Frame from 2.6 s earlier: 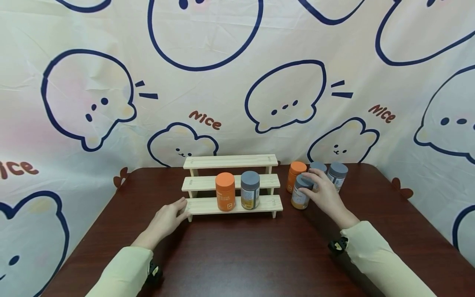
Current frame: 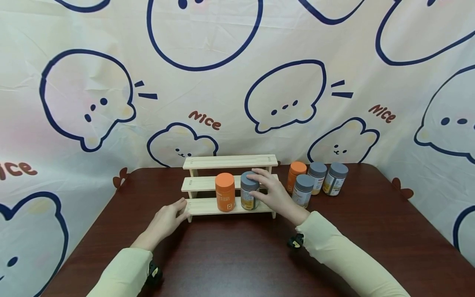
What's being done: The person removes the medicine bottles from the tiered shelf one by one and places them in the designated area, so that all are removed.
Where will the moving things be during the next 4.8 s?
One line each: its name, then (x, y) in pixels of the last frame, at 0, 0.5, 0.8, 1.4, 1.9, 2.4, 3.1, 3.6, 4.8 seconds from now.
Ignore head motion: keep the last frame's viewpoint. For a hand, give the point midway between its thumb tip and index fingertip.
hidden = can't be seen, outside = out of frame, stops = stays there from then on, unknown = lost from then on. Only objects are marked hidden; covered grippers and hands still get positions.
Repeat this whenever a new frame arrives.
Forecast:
gray-lidded medicine bottle with yellow label: (249, 191) (250, 191) (252, 192) (265, 185) (287, 169) (313, 162) (331, 176) (324, 191) (323, 194)
right hand: (243, 185) (244, 185) (246, 186) (261, 178) (286, 163) (313, 154) (329, 168) (322, 182) (321, 183)

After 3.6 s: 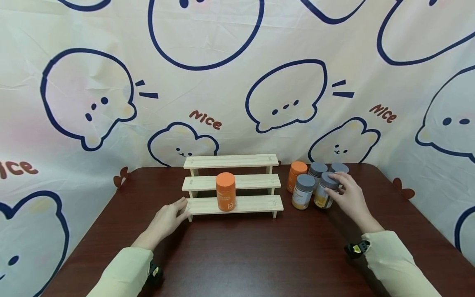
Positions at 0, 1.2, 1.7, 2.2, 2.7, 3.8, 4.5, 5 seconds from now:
right hand: (323, 182) (322, 183) (316, 173) (291, 168) (266, 167) (223, 185) (217, 188) (217, 188)

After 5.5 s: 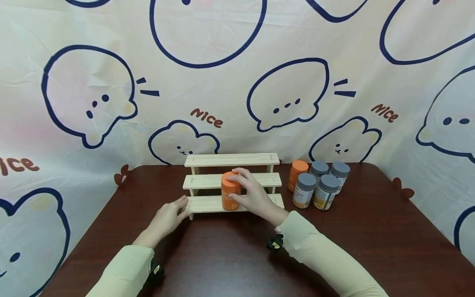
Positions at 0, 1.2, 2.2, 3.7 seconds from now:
orange medicine bottle: (231, 191) (295, 158) (355, 162) hidden
right hand: (223, 187) (291, 152) (353, 153) unknown

